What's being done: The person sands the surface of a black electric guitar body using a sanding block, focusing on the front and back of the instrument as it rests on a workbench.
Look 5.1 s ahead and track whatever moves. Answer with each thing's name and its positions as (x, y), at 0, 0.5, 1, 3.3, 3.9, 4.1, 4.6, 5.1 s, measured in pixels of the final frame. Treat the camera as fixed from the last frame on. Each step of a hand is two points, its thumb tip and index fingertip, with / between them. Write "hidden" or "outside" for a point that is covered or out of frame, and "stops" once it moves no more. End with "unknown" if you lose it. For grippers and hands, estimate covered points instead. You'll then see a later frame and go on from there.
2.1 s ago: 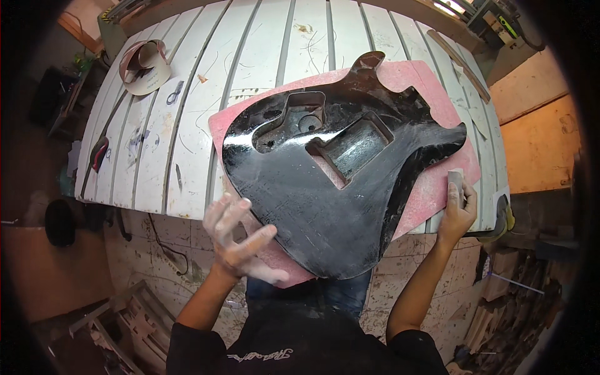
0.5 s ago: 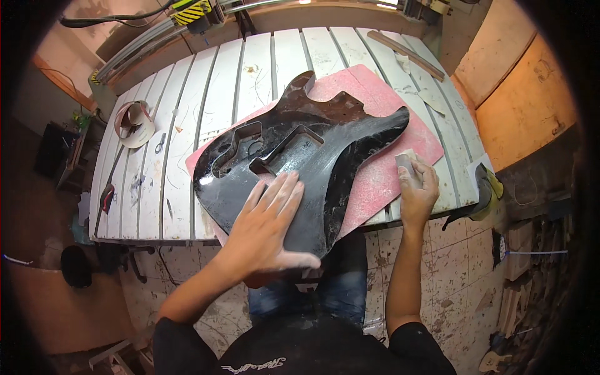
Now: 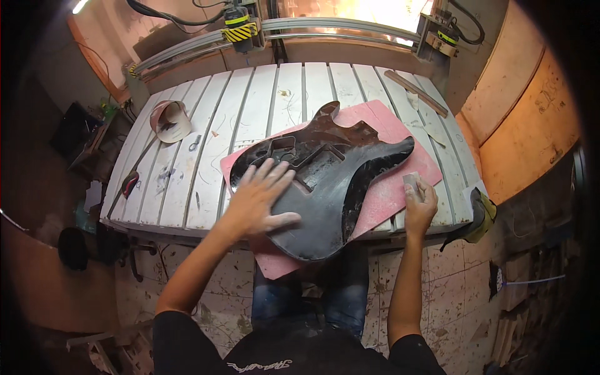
black electric guitar body: (315, 176) (314, 173) (319, 169) hidden (327, 184) (327, 185) (324, 183) (331, 181)
small sanding block: (412, 184) (413, 183) (420, 181) (373, 225) (372, 228) (397, 201) (366, 214) (407, 173)
pink foam mat: (330, 178) (326, 174) (311, 164) (308, 178) stops
left hand: (297, 226)/(289, 171) (288, 248)/(283, 181) (343, 267)/(343, 223) unknown
right hand: (408, 188)/(417, 182) (408, 187)/(417, 182) (417, 183)/(422, 179) (377, 234)/(374, 223) (375, 236)/(372, 225) (389, 223)/(386, 213) (374, 220)/(371, 212) (401, 186)/(401, 179)

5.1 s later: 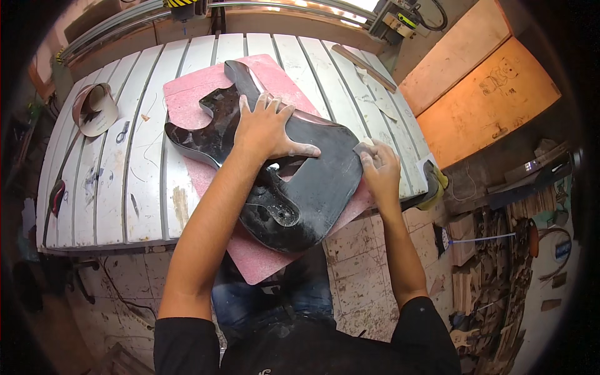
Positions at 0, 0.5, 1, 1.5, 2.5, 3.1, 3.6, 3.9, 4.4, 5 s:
black electric guitar body: (280, 161) (271, 162) (273, 163) (277, 158) (279, 152) (277, 152) (275, 150) (278, 150) (272, 166) (254, 163)
small sanding block: (364, 148) (343, 167) (353, 144) (384, 155) (358, 151) (362, 150) (369, 149) (371, 151) (369, 151) (326, 194)
left hand: (314, 159)/(286, 104) (309, 157)/(281, 106) (313, 159)/(288, 108) (311, 158)/(286, 114) (316, 208)/(295, 150) (322, 219)/(302, 155) (321, 214)/(307, 157) (321, 219)/(310, 162) (262, 238)/(283, 177) (277, 188)/(254, 156)
right hand: (358, 162)/(357, 155) (348, 172)/(345, 165) (352, 150)/(352, 144) (376, 159)/(377, 152) (358, 154)/(361, 149) (361, 153)/(365, 148) (367, 151)/(374, 146) (368, 154)/(376, 149) (366, 154)/(373, 150) (334, 205)/(331, 194)

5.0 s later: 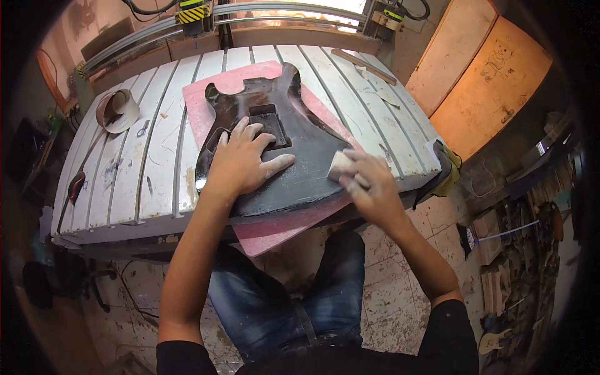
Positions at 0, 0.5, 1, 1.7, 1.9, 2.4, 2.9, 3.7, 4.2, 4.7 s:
small sanding block: (340, 166) (355, 149) (358, 149) (338, 180) (358, 155) (359, 153) (338, 174) (319, 180) (316, 159) (326, 137)
left hand: (292, 163)/(270, 138) (296, 158)/(283, 139) (296, 163)/(285, 143) unknown
right hand: (349, 177)/(346, 166) (351, 167)/(352, 157) (354, 171)/(353, 161) (345, 186)/(346, 179) (353, 172)/(355, 166) (357, 170)/(357, 163) (345, 182)/(348, 173) (328, 183)/(328, 177) (321, 169)/(322, 159) (321, 155)/(323, 148)

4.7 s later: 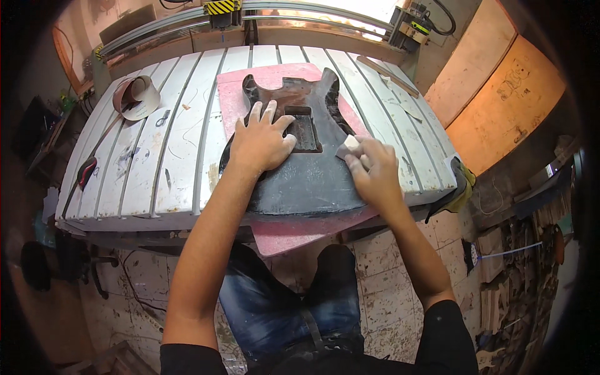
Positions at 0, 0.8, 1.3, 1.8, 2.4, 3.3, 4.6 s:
black electric guitar body: (298, 145) (292, 146) (293, 146) (293, 146) (296, 147) (296, 144) (314, 143)
small sanding block: (349, 147) (329, 152) (318, 188) (322, 181) (393, 149) (388, 152) (372, 182)
pink foam mat: (299, 153) (299, 153) (299, 153) (299, 153) (299, 153) (299, 153) (283, 151)
left hand: (285, 139)/(283, 117) (282, 140)/(281, 117) (280, 140)/(278, 118) (280, 142)/(280, 120) (274, 190)/(242, 156) (276, 227)/(251, 171) (350, 213)/(328, 190)
right hand: (343, 165)/(345, 159) (322, 174)/(327, 165) (326, 187)/(330, 181) (323, 202)/(324, 191) (393, 153)/(399, 150) (388, 154)/(395, 152) (375, 188)/(375, 177)

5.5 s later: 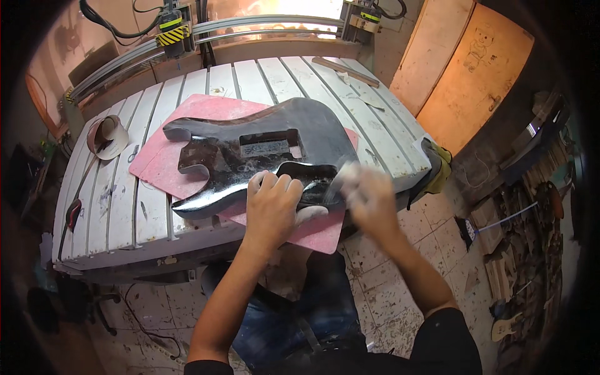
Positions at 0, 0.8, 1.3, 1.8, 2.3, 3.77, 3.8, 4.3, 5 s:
black electric guitar body: (276, 155) (275, 156) (273, 156) (278, 153) (272, 154) (278, 155) (279, 151) (289, 152) (280, 150)
small sanding block: (347, 174) (336, 190) (344, 182) (363, 163) (353, 165) (378, 158) (382, 160) (337, 299) (220, 184)
left hand: (323, 211)/(292, 198) (315, 197)/(290, 177) (285, 170)/(262, 143) (289, 168)/(265, 143) (286, 167)/(261, 142) (282, 168)/(264, 143) (281, 167)/(268, 143) (329, 328)/(338, 293) (231, 204)/(213, 183)
right hand: (340, 194)/(340, 184) (347, 189)/(345, 183) (346, 199)/(345, 188) (354, 181)/(355, 174) (349, 180)/(351, 171) (370, 171)/(372, 165) (375, 172)/(375, 166) (357, 273)/(311, 278) (300, 205)/(310, 182)

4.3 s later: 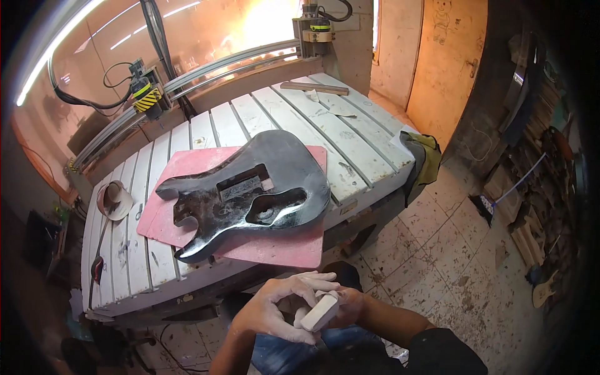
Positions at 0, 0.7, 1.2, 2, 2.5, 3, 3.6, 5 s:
black electric guitar body: (253, 189) (248, 188) (241, 196) stops
small sanding block: (320, 313) (205, 227) (197, 208) (193, 201) (203, 201) (214, 200) (194, 192) (208, 206)
pink foam mat: (240, 203) (240, 203) (226, 212) (222, 216) stops
left hand: (314, 341)/(316, 308) (216, 243)/(200, 228) (209, 217)/(200, 210) (206, 213)/(198, 207) (213, 209)/(207, 203) (214, 209)/(206, 202) (206, 203)/(200, 199) (224, 218)/(215, 215)
right hand: (339, 287)/(296, 296) (280, 232)/(285, 209) (289, 227)/(294, 202) stops

